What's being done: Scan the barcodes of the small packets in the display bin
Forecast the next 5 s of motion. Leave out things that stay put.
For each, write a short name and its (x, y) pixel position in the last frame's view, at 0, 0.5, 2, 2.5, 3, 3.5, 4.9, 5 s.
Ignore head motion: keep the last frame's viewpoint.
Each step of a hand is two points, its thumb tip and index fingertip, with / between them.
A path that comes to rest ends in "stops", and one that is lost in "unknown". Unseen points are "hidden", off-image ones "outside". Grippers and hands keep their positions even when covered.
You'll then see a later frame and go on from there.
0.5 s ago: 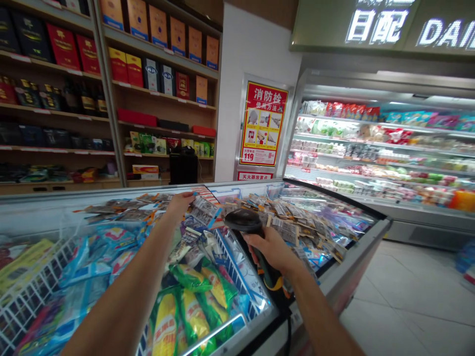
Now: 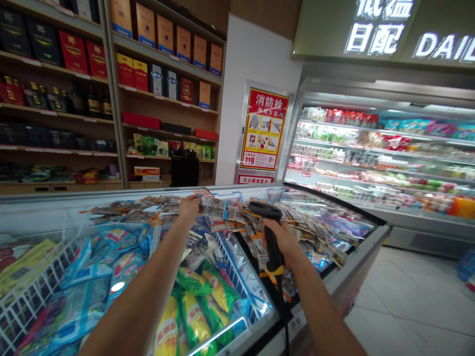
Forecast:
black and yellow barcode scanner: (270, 235) (271, 237) (249, 240) (250, 242) (280, 235) (279, 235) (235, 243) (237, 243)
small clear snack packet with blue edge: (214, 208) (236, 208) hidden hidden hidden hidden hidden hidden
small orange-edged snack packet: (174, 218) (174, 218) (197, 219) (219, 211) (241, 202) (262, 206) hidden hidden
small orange-edged snack packet: hidden hidden hidden (175, 212) (175, 212) (175, 212) (197, 209) (199, 205)
left hand: (205, 200)/(204, 196) (230, 208)/(231, 203) (193, 223)/(190, 219) (212, 217)/(213, 215) (238, 208)/(239, 207) (264, 210)/(257, 210) (194, 209)/(191, 208) (195, 209)/(191, 207)
right hand: (262, 219)/(263, 231) (271, 221)/(266, 226) (249, 224)/(245, 231) (251, 223)/(245, 231) (285, 220)/(279, 227) (285, 221)/(279, 226) (235, 223)/(231, 233) (236, 224)/(232, 234)

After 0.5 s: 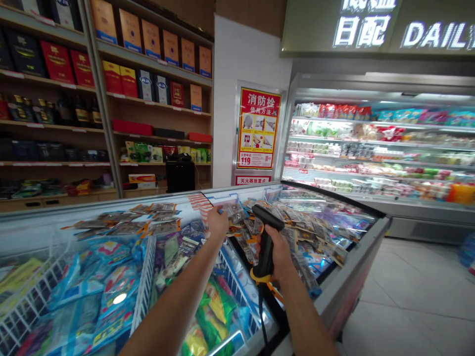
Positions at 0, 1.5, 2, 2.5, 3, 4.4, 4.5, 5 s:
black and yellow barcode scanner: (266, 241) (242, 247) (243, 249) (275, 238) (274, 238) (227, 251) (229, 251) (240, 246)
small orange-edged snack packet: (165, 226) (189, 227) (211, 217) (235, 205) (257, 208) hidden hidden hidden
small orange-edged snack packet: hidden hidden (166, 220) (166, 220) (166, 220) (189, 216) (191, 211) (194, 209)
left hand: (224, 212)/(225, 207) (185, 231)/(183, 227) (206, 223)/(207, 221) (233, 211)/(233, 211) (260, 211)/(253, 212) (186, 216)/(183, 215) (187, 216)/(184, 214) (190, 214)/(186, 211)
right hand: (265, 224)/(260, 229) (241, 229)/(238, 236) (243, 229)/(237, 237) (279, 223)/(274, 230) (280, 224)/(274, 228) (226, 230)/(223, 240) (227, 231)/(225, 241) unknown

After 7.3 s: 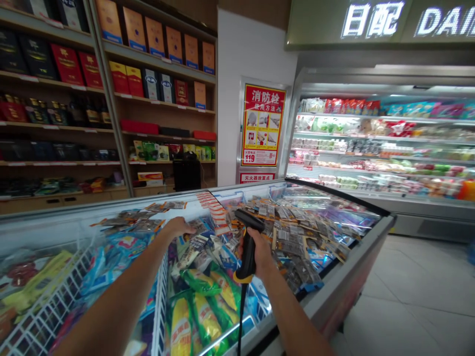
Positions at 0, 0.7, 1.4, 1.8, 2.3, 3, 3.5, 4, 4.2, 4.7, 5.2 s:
black and yellow barcode scanner: (248, 244) (254, 246) (281, 236) (288, 237) (252, 232) (249, 235) (253, 243) (258, 253) (261, 258) (277, 271) (312, 258)
small orange-edged snack packet: hidden (230, 206) (241, 208) (246, 210) hidden hidden hidden hidden hidden hidden hidden
small orange-edged snack packet: (174, 206) (174, 206) (174, 206) (174, 206) (173, 212) (170, 221) (163, 238) (196, 221) (217, 219) (232, 208) (271, 203)
right hand: (248, 227)/(244, 235) (254, 224)/(249, 235) (282, 217)/(276, 225) (289, 217)/(284, 225) (252, 215)/(248, 221) (244, 225)/(243, 232) unknown

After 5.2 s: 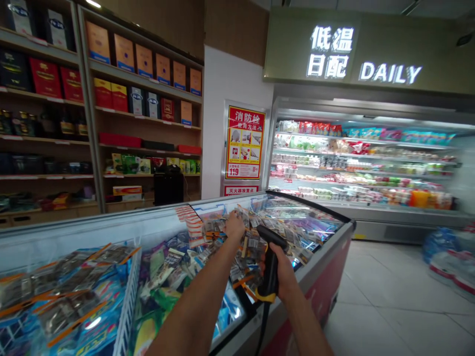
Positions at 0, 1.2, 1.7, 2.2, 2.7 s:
black and yellow barcode scanner: (270, 262) (209, 270) (207, 275) (214, 273) (231, 265)
small orange-edged snack packet: (115, 255) (159, 248) (174, 244) (177, 230) hidden
left hand: (238, 217)/(236, 212) (163, 255)/(161, 245) (170, 252)/(170, 246) (176, 239)/(173, 228) unknown
right hand: (269, 242)/(266, 251) (206, 248)/(205, 259) (204, 252)/(202, 262) (212, 248)/(209, 261) (229, 243)/(225, 255)

